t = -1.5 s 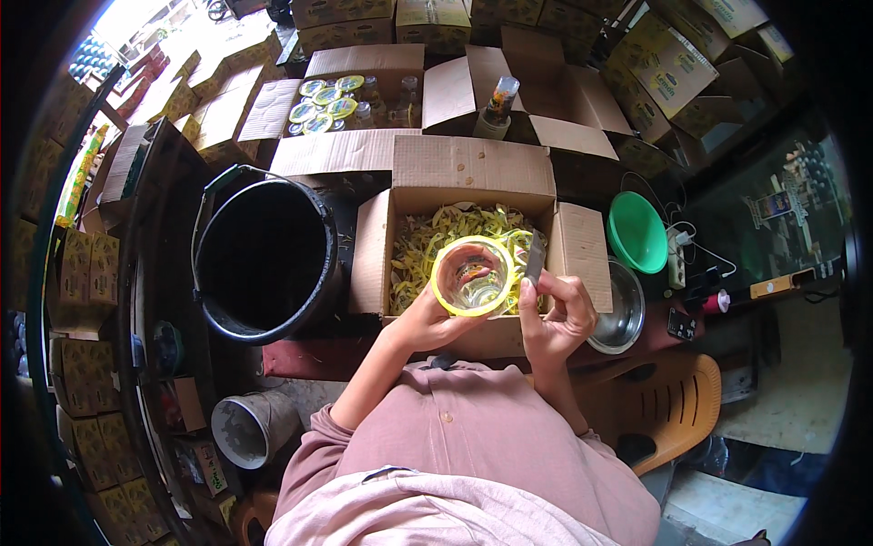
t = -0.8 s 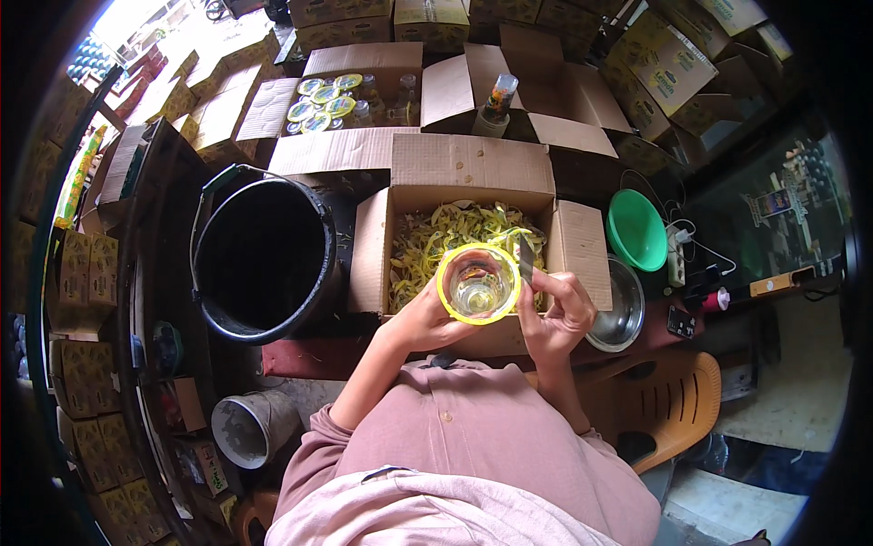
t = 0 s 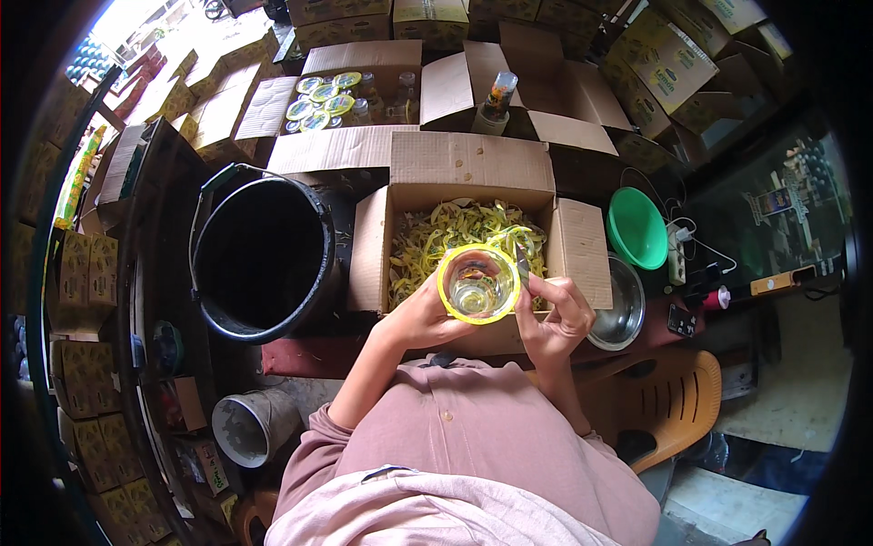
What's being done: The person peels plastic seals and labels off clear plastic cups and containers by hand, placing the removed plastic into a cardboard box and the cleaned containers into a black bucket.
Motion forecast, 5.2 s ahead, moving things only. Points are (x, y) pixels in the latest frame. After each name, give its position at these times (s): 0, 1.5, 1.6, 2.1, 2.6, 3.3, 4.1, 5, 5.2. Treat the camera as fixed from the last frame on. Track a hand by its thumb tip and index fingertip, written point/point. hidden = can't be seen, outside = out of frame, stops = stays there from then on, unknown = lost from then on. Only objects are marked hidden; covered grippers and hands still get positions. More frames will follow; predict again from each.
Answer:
clear plastic cup with yellow rim: (477, 284) (457, 269) (456, 269) (455, 261) (317, 249) (323, 251) (508, 83) stops
flat metal cutter blade: (524, 265) (567, 306) stops
left hand: (483, 322)/(484, 258) (464, 272)/(457, 229) (461, 267)/(456, 229) (429, 231)/(470, 239) (275, 287)/(329, 256) (236, 303)/(221, 297) (247, 311)/(237, 309) (261, 319)/(242, 312) (264, 309)/(249, 309)
right hand: (523, 290)/(529, 276) (565, 308)/(580, 297) (564, 309)/(580, 298) (516, 301)/(547, 266) (335, 283)/(344, 224) (342, 273)/(334, 237) (509, 76)/(525, 67) (415, 106)/(409, 86) (414, 132)/(407, 112)

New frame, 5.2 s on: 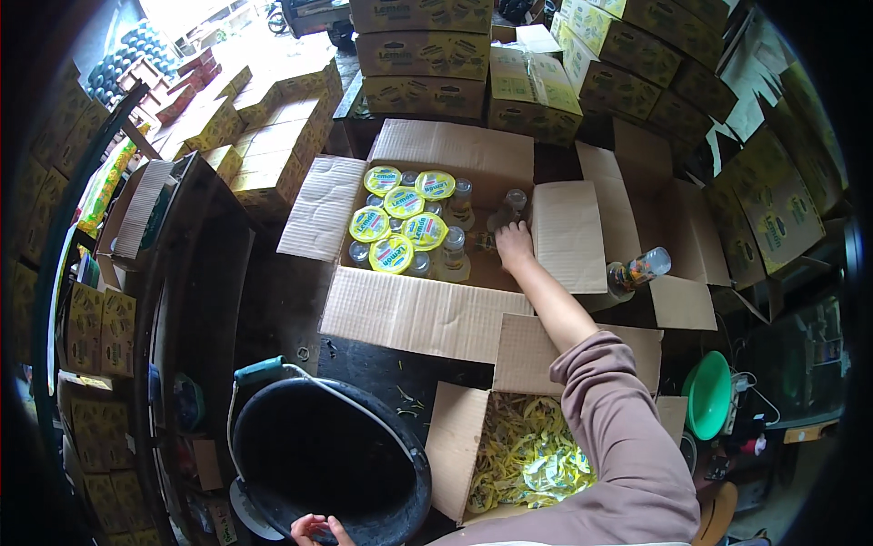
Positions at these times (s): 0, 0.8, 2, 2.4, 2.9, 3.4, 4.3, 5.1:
flat metal cutter blade: (635, 537) (635, 537) (564, 488) outside outside outside (320, 541) (336, 537)
clear plastic cup with yellow rim: (494, 242) outside (339, 490) (347, 512) (351, 512) (342, 505) (334, 500) (343, 497)
yellow printed film lid: hidden outside (340, 487) (348, 507) (352, 508) (343, 502) (335, 498) (344, 495)
left hand: (332, 514)/(313, 513) outside/(488, 524) (374, 494)/(322, 476) (382, 519)/(345, 493) (384, 524)/(347, 492) (378, 514)/(328, 486) (364, 499)/(305, 494) (368, 495)/(316, 496)
right hand: (504, 261)/(498, 231) outside (554, 496)/(570, 475) (407, 539)/(371, 535) (406, 535)/(365, 537) (452, 529)/(409, 536) (376, 536)/(346, 523) (397, 538)/(367, 520)

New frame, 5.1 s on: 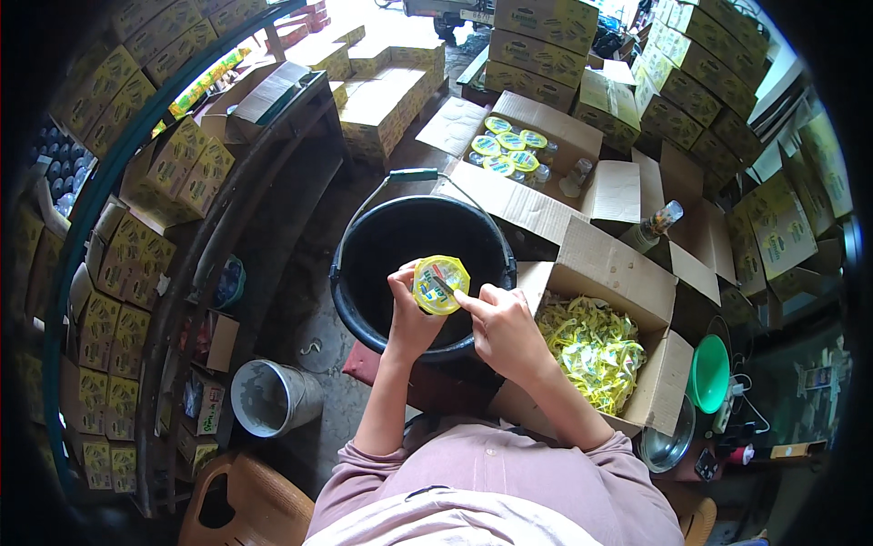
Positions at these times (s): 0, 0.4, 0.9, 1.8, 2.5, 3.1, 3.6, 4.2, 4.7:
flat metal cutter blade: (445, 285) (449, 292) (551, 354) (619, 400) (629, 405) (632, 403) (676, 396) (658, 372) (641, 354)
clear plastic cup with yellow rim: (439, 285) (436, 278) (410, 283) (388, 268) (363, 212) (373, 286) (386, 302) (404, 313) (392, 313)
yellow printed film lid: (441, 284) (438, 277) (436, 272) (414, 281) (394, 233) (400, 296) (403, 301) (421, 311) (408, 312)
left hand: (456, 296)/(420, 273) (453, 288)/(416, 265) (431, 287)/(424, 256) (403, 272)/(411, 264) (382, 221)/(388, 214) (391, 305)/(385, 274) (401, 320)/(375, 302) (414, 328)/(385, 312) (401, 328)/(377, 311)
right hand: (480, 325)/(462, 298) (483, 323)/(466, 303) (568, 379)/(563, 357) (620, 423)/(628, 403) (631, 428)/(639, 409) (633, 427)/(641, 409) (666, 420)/(680, 403) (652, 396)/(655, 381) (636, 386)/(641, 367)

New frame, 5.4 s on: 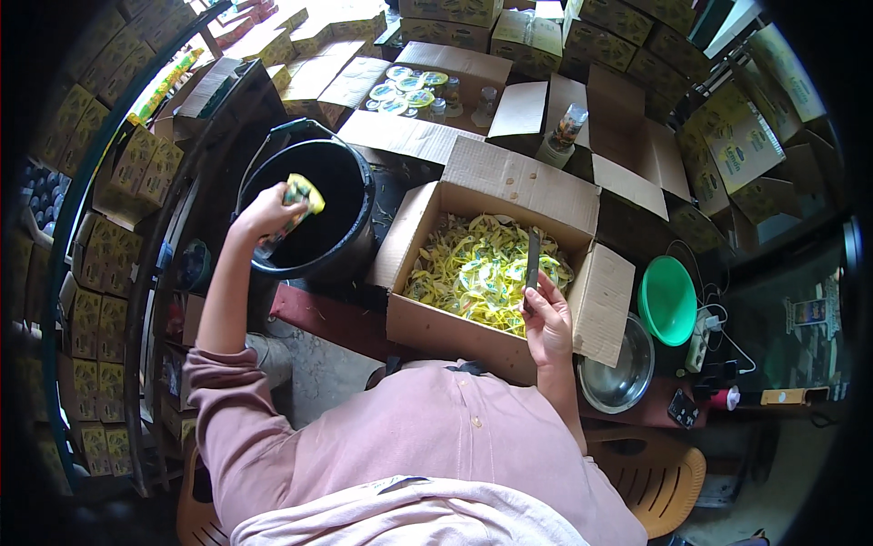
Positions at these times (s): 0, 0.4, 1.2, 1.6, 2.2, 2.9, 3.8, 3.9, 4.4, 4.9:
flat metal cutter blade: (533, 259) (541, 255) (519, 258) (510, 257) (504, 271) hidden (518, 279) stops
clear plastic cup with yellow rim: (289, 216) (445, 244) (471, 269) (474, 263) (484, 293) (479, 292) (493, 295) (495, 304) (485, 300) (498, 288)
yellow printed film lid: (306, 194) (455, 235) (486, 264) (487, 257) (501, 278) (511, 262) (515, 281) (518, 287) (511, 279) (511, 283)
left hand: (309, 207)/(293, 199) (460, 272)/(440, 211) (478, 304)/(475, 233) (483, 290)/(464, 234) (491, 326)/(504, 268) (483, 311)/(504, 260) (499, 329)/(517, 278) (498, 334)/(521, 288) (463, 315)/(517, 292) (501, 331)/(516, 272)
right hand: (530, 292)/(535, 270) (534, 277)/(541, 267) (544, 275)/(542, 260) (535, 276)/(533, 260) (534, 282)/(535, 271) (539, 283)/(537, 270) (546, 283)/(543, 259) (545, 285)/(542, 260) (538, 285)/(538, 257) (540, 283)/(535, 251)

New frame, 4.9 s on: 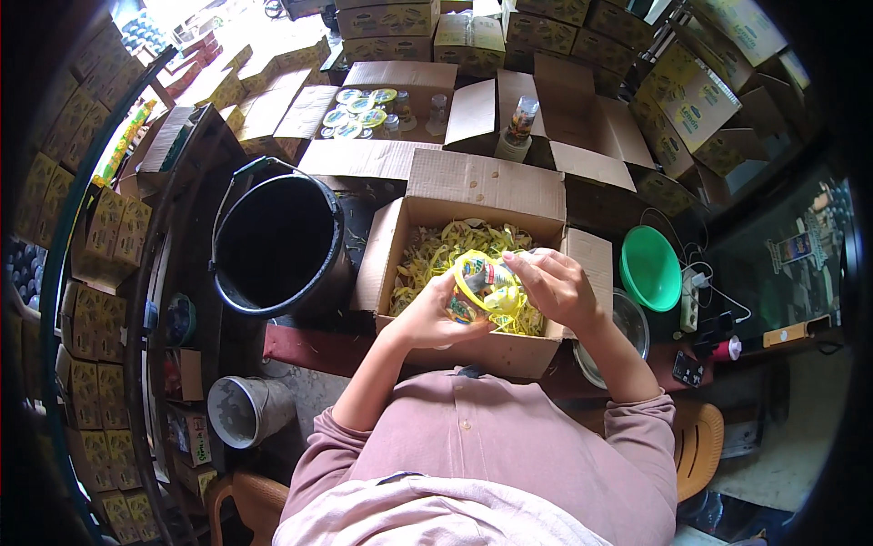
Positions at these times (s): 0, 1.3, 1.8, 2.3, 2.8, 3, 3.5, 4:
flat metal cutter blade: (499, 274) hidden hidden (528, 297) (524, 250) (510, 251) (505, 254) (510, 247)
clear plastic cup with yellow rim: (477, 291) (468, 322) (469, 314) (467, 278) (445, 252) (448, 249) (449, 254) (456, 257)
left hand: (488, 332)/(493, 272) (447, 319)/(502, 334) (433, 310)/(489, 335) (472, 321)/(485, 263) (481, 282)/(428, 234) (475, 281)/(430, 219) (483, 281)/(429, 232) (488, 288)/(437, 228)
right hand: (517, 278)/(506, 249) (494, 282)/(491, 264) (499, 262)/(500, 250) (546, 303)/(527, 250) (516, 270)/(521, 256) (504, 269)/(512, 256) stops

